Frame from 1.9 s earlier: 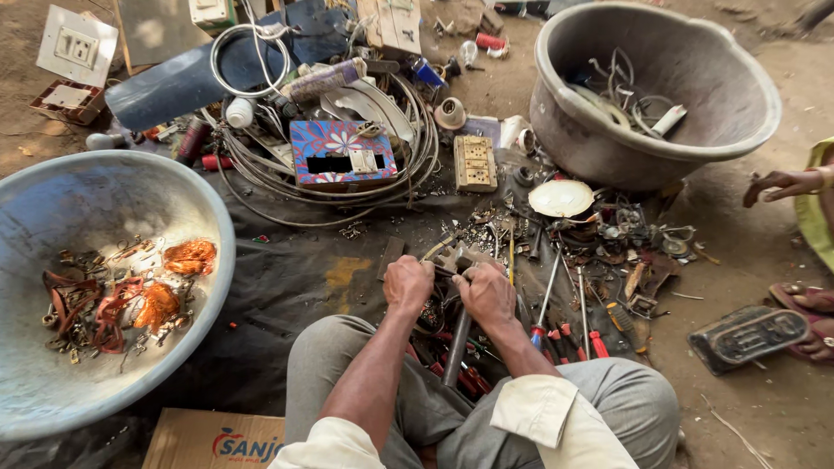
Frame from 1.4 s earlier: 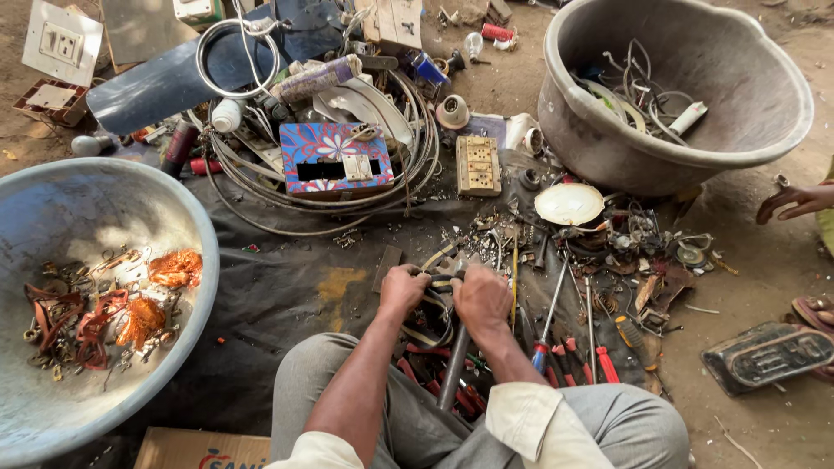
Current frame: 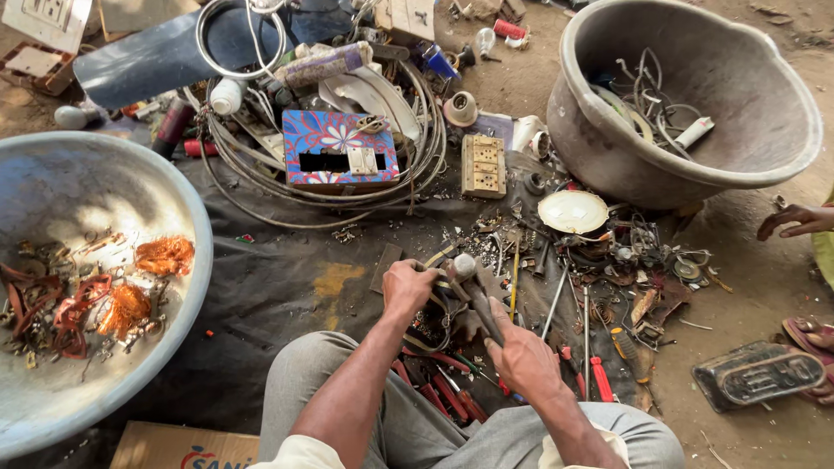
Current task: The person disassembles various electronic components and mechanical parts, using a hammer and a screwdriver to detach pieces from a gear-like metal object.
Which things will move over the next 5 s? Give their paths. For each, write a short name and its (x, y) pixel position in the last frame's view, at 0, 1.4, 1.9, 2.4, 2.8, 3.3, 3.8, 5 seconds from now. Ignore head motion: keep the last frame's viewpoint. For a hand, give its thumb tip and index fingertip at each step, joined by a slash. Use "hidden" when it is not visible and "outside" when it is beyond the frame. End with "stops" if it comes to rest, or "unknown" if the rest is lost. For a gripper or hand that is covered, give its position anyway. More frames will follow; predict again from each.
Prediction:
metal hammer: (482, 307) (488, 309) (483, 311) (499, 306) (527, 305) (523, 312) (511, 308) (508, 318)
right hand: (490, 342)/(496, 297) (490, 336)/(500, 304) (490, 345)/(500, 309) (501, 340)/(513, 298) (525, 341)/(550, 300) (525, 349)/(546, 306) (512, 349)/(531, 304) (516, 359)/(534, 320)

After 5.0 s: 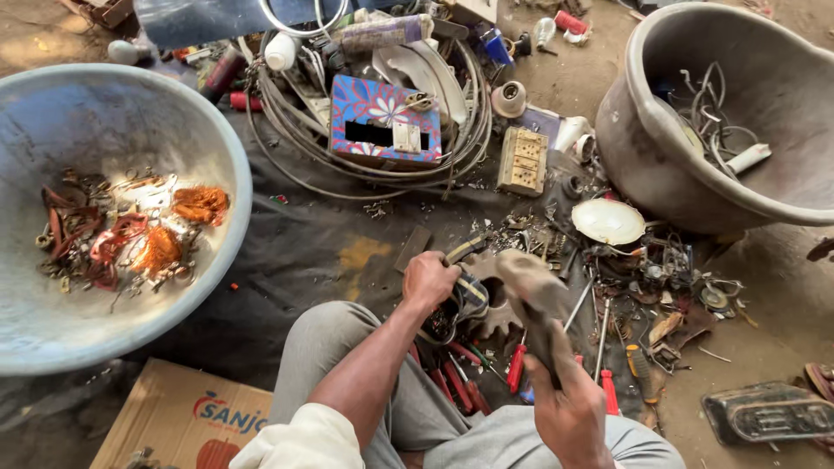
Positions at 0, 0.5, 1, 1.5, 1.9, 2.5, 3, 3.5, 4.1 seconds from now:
metal hammer: (540, 323) (541, 321) (511, 320) (514, 348) (539, 342) (539, 342) (539, 342) (525, 344) (540, 338)
dark strap with yellow stripe: (468, 289) (466, 294) (464, 291) (484, 306) (470, 305) (474, 296) (467, 290) stops
left hand: (454, 271)/(446, 271) (454, 271)/(445, 271) (456, 274)/(446, 275) (483, 289)/(478, 284) (487, 289)/(482, 283) (468, 285)/(467, 270) (459, 283)/(448, 277) (453, 282)/(449, 276) (450, 279)/(442, 269)
right hand: (532, 364)/(557, 329) (529, 358)/(548, 316) (511, 345)/(519, 317) (523, 314)/(520, 302) (479, 304)/(483, 317) (491, 296)/(493, 287) (478, 290)/(493, 292) (518, 329)/(544, 332) (523, 334)/(521, 336)

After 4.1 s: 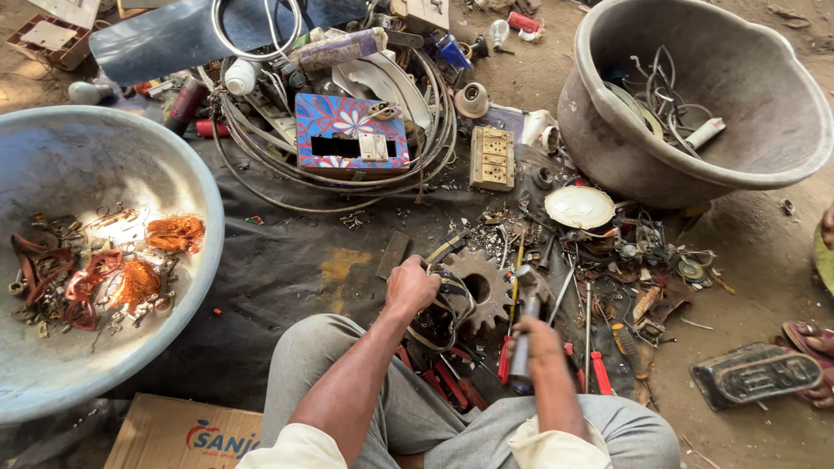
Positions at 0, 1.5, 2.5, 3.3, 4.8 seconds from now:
metal hammer: (526, 326) (489, 303) (495, 316) (528, 321) (526, 310)
right hand: (513, 324)/(511, 326) (498, 341)/(508, 299) (505, 338)/(511, 299) (519, 354)/(537, 310) (523, 350)/(543, 309)

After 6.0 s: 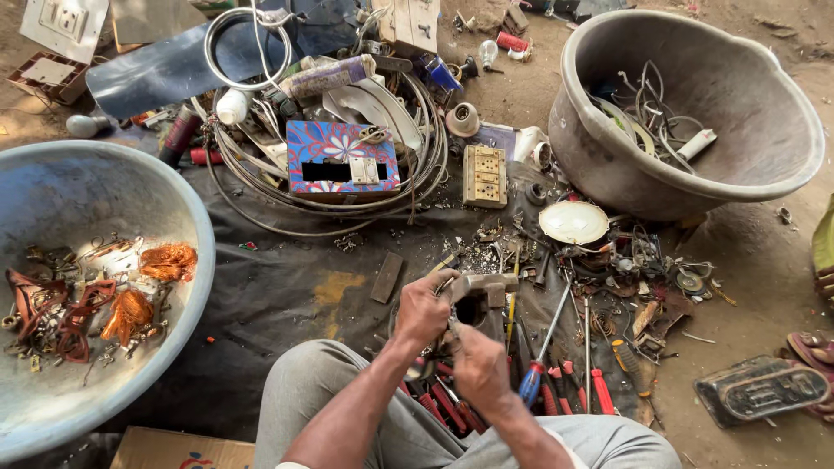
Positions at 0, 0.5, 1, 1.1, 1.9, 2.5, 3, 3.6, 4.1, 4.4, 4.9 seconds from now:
metal hammer: (496, 315) (496, 315) (496, 315) (496, 315) (496, 315) (496, 326) (465, 318) (474, 318) (469, 324) (465, 328) (491, 339)
dark strap with yellow stripe: (447, 313) (445, 301) (426, 307) (427, 312) (434, 313) (435, 315) (426, 314) (432, 310) (429, 317) (424, 321) (446, 322)
small metal buckle: hidden (453, 326) (445, 310) (448, 312) (442, 305) hidden hidden hidden hidden hidden (458, 306)
left hand: (455, 289)/(460, 275) (441, 276)/(438, 261) (434, 266)/(439, 264) (437, 273)/(438, 270) (423, 295)/(411, 283) (424, 291)/(413, 283) (419, 285)/(414, 283) (419, 283)/(413, 283) (419, 284)/(417, 285) (416, 281)/(411, 279) (449, 276)/(460, 276)
right hand: (453, 330)/(453, 327) (448, 330)/(447, 324) (451, 318)/(439, 320) (459, 315)/(450, 315) (456, 305)/(463, 290) (484, 326)/(494, 318) (477, 349)/(478, 312) (481, 350)/(490, 316) (481, 353)/(489, 316) (474, 352)/(481, 315) (456, 327)/(474, 295)

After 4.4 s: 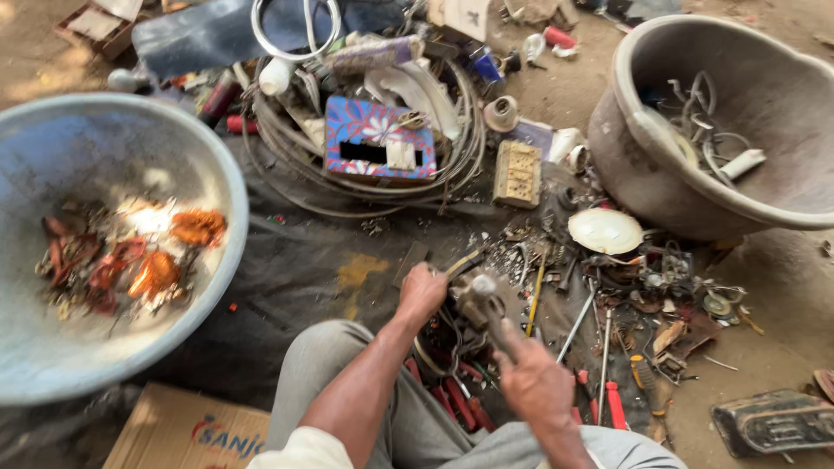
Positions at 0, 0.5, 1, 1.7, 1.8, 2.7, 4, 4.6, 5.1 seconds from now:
metal hammer: (498, 323) (542, 333) stops
dark strap with yellow stripe: (446, 310) (472, 313) (489, 305) (493, 321) (499, 315) (470, 331) (485, 323) (489, 324) (464, 267)
small metal buckle: hidden (486, 299) hidden hidden hidden (507, 306) (506, 293) stops
left hand: (443, 269)/(436, 267) (481, 268)/(491, 269) (491, 309)/(494, 303) (497, 301)/(503, 292) (496, 292)/(500, 283) (494, 283)/(491, 279) (501, 286)/(501, 278) (508, 298)/(508, 283) (511, 304)/(510, 287)
right hand: (498, 347)/(509, 311) (483, 320)/(504, 290) (520, 299)/(519, 291) (500, 315)/(501, 301) (511, 307)/(505, 292) (503, 302)/(518, 280) (506, 307)/(520, 292) stops

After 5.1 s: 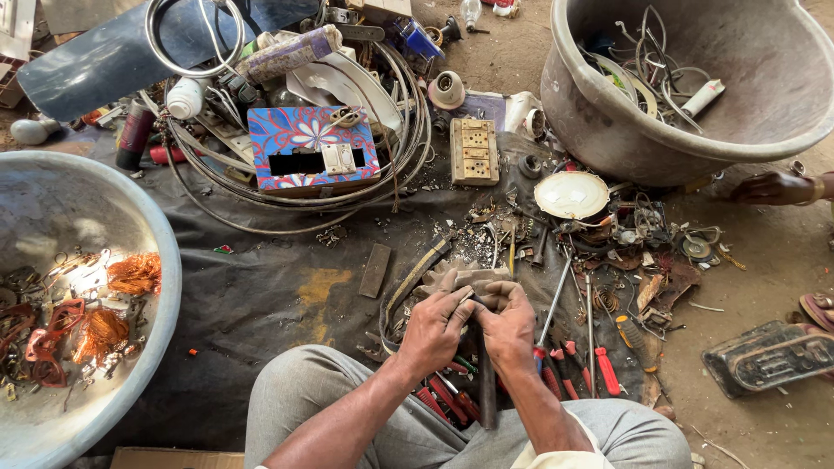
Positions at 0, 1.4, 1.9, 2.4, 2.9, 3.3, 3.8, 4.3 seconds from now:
dark strap with yellow stripe: (420, 274) (447, 335) (452, 330) (457, 326) (453, 329) (448, 339) (443, 333) (428, 290)
small metal buckle: (472, 297) (474, 301) (470, 304) (473, 304) (468, 301) (475, 303) (480, 296) (568, 284)
left hand: (469, 305)/(468, 287) (467, 312)/(459, 294) (463, 306)/(455, 311) (466, 305)/(462, 301) (462, 309)/(452, 306) (467, 309)/(458, 303) (459, 294)/(460, 291) (420, 294)/(420, 295)
right hand: (470, 304)/(486, 287) (480, 309)/(481, 289) (481, 296)/(486, 305) (477, 302)/(482, 306) (469, 300)/(474, 306) (476, 298)/(484, 308) (496, 285)/(486, 293) (582, 276)/(567, 282)

